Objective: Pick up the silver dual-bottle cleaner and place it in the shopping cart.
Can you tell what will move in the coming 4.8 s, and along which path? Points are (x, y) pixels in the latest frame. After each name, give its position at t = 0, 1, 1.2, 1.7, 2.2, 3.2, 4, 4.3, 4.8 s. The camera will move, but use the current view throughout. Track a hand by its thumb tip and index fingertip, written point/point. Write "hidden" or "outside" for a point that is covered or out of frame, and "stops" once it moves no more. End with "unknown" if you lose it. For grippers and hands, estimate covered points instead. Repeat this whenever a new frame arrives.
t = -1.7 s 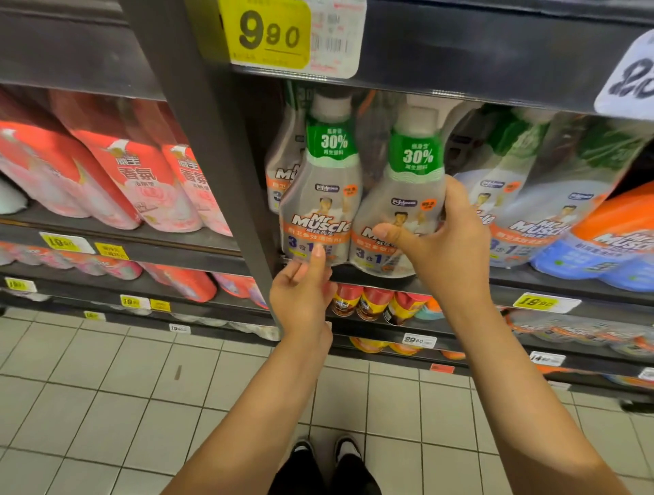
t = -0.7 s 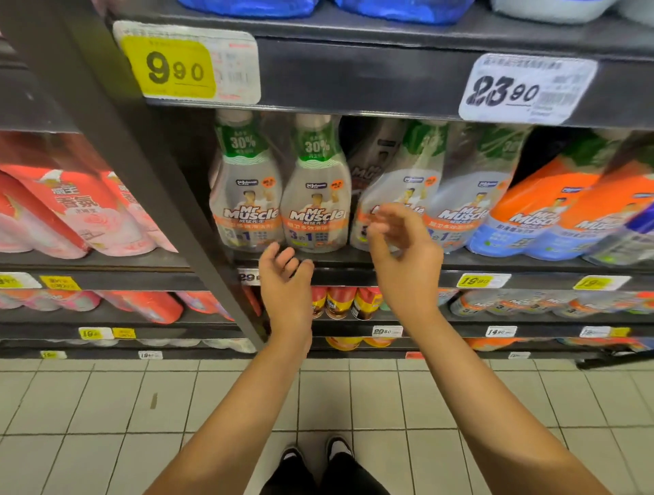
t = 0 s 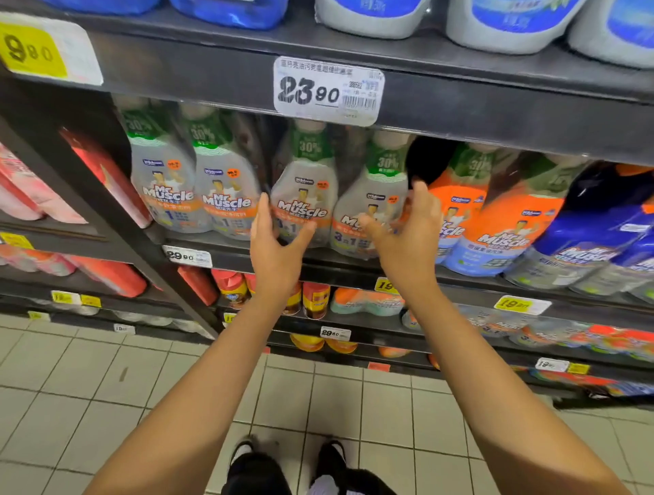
silver dual-bottle cleaner pack: (337, 196) (348, 240) (350, 283) (354, 321) (346, 323) (402, 329) outside hidden hidden
left hand: (312, 223)/(269, 196) (313, 237)/(295, 229) (316, 286)/(310, 270) (311, 320)/(318, 299) (292, 319)/(307, 303) (361, 308)/(369, 303) outside unknown
right hand: (362, 219)/(398, 192) (398, 228)/(399, 232) (409, 259)/(403, 271) (408, 284)/(404, 284) (373, 276)/(391, 242) (453, 366)/(447, 327) outside unknown

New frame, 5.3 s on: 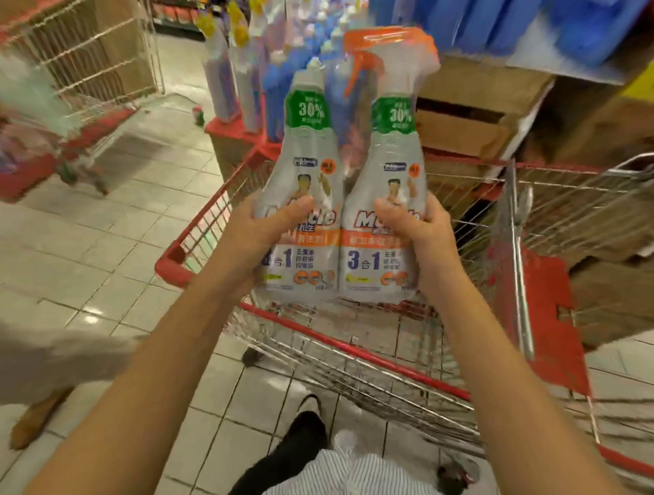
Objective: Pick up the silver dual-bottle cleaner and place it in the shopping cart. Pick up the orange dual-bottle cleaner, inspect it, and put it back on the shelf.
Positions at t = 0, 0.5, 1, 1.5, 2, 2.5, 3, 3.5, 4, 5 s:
silver dual-bottle cleaner pack: (342, 194) (357, 208) (346, 262) (343, 283) (349, 285) (350, 253) hidden hidden hidden hidden
left hand: (311, 202)/(312, 193) (336, 221)/(332, 209) (323, 274)/(322, 256) (326, 285)/(323, 272) (325, 282)/(321, 274) (340, 212)/(344, 215) (196, 299)/(209, 289) outside unknown
right hand: (373, 211)/(382, 193) (367, 230)/(382, 213) (351, 276)/(364, 264) (355, 297)/(363, 287) (361, 304)/(373, 299) (371, 230)/(369, 229) (255, 248)/(252, 244) outside unknown

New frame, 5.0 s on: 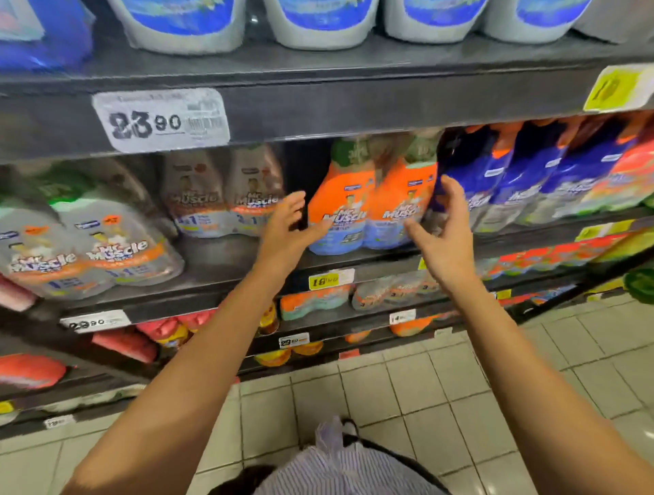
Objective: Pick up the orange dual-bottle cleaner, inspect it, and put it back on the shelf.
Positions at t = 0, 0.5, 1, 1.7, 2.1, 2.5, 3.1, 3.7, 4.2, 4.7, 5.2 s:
orange dual-bottle cleaner pack: (370, 199) (367, 204) (375, 270) (428, 297) (448, 289) (465, 293) (454, 273) (483, 312) (486, 313) (512, 331) (520, 317)
left hand: (326, 223)/(304, 197) (336, 220)/(323, 202) (337, 264)/(343, 270) (391, 263)/(398, 277) (395, 251)/(414, 271) (414, 261)/(409, 249) (502, 309)/(485, 272) (473, 299)/(477, 290) (469, 288)/(450, 264) (465, 293)/(481, 281) (450, 271)/(464, 297)
right hand: (408, 223)/(437, 187) (395, 211)/(418, 178) (412, 272)/(419, 233) (479, 297)/(469, 278) (521, 300)/(474, 290) (512, 321)/(502, 291) (448, 352)/(471, 284) (544, 336)/(530, 298) (554, 337)/(538, 328) (612, 350)/(587, 349) (593, 317)/(575, 319)

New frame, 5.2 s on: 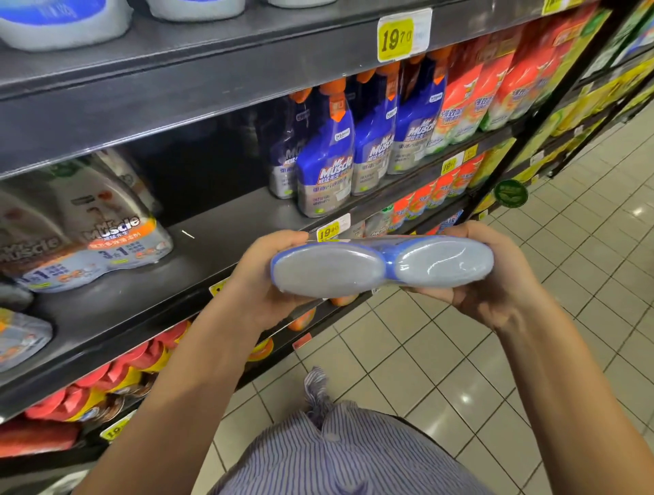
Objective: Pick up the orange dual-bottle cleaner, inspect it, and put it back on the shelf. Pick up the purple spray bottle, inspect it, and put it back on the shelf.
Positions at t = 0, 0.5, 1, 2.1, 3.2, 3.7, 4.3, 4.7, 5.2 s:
orange dual-bottle cleaner pack: (383, 260) (369, 262) (360, 282) (352, 247) (262, 233) (236, 198) (233, 193) stops
purple spray bottle: (327, 158) (327, 158) (327, 158) (327, 158) (327, 158) (327, 158) (327, 158) (327, 158) (437, 105)
left hand: (312, 240)/(323, 262) (308, 253)/(316, 261) (343, 315)/(298, 229) (411, 288)/(327, 206) (257, 285)/(221, 236) (226, 230)/(185, 198) (220, 227)/(173, 201) (261, 241)/(249, 222) (340, 182)/(290, 162)
right hand: (439, 239)/(423, 246) (418, 241)/(396, 254) (411, 309)/(414, 273) (343, 320)/(362, 251) (287, 234)/(305, 210) (260, 198)/(279, 179) (256, 210)/(282, 176) (344, 193)/(346, 177) (354, 159)/(354, 120)

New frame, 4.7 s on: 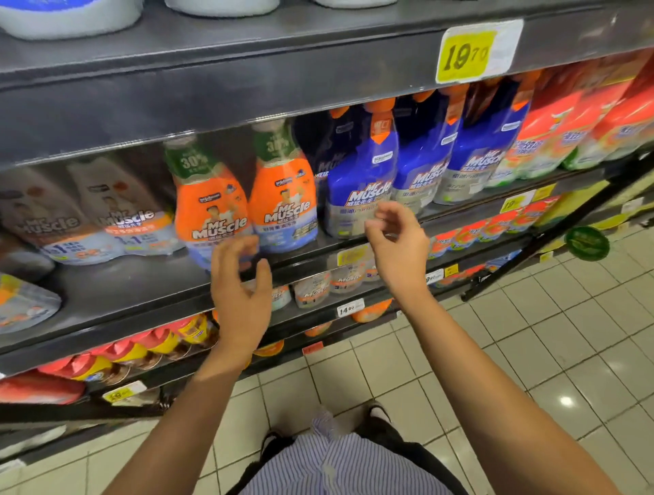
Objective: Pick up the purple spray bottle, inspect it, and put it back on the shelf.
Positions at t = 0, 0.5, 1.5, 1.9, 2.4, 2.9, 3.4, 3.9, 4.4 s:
purple spray bottle: (363, 179) (401, 171) (482, 249) (554, 267) (562, 253) (556, 254) (569, 261) (508, 262) (498, 270)
left hand: (271, 259)/(263, 237) (373, 206)/(323, 176) (406, 263)/(393, 259) (460, 278)/(432, 262) (477, 271)/(418, 232) (500, 334)/(435, 245) (499, 315)/(460, 265) (436, 301)/(409, 264) (451, 337)/(395, 274)
right hand: (374, 221)/(380, 205) (393, 186)/(402, 141) (427, 215)/(424, 204) (467, 228)/(440, 207) (480, 235)/(476, 191) (475, 258)/(444, 213) (462, 258)/(420, 241) (450, 244)/(439, 238) (448, 287)/(424, 246)

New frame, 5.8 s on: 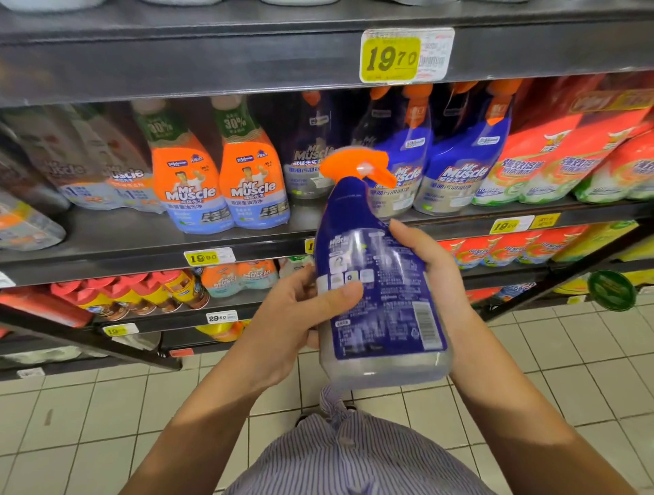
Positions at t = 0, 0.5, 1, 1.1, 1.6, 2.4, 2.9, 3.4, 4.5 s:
purple spray bottle: (373, 281) (355, 269) (343, 278) (347, 259) (336, 270) (334, 193) (331, 175) (322, 167) (329, 170)
left hand: (359, 298)/(361, 277) (311, 245)/(343, 254) (351, 300)/(334, 247) (378, 346)/(348, 246) (348, 359)/(346, 293) (323, 230)/(310, 194) (320, 210)/(291, 176) (314, 203)/(281, 169) (390, 200)/(366, 172)

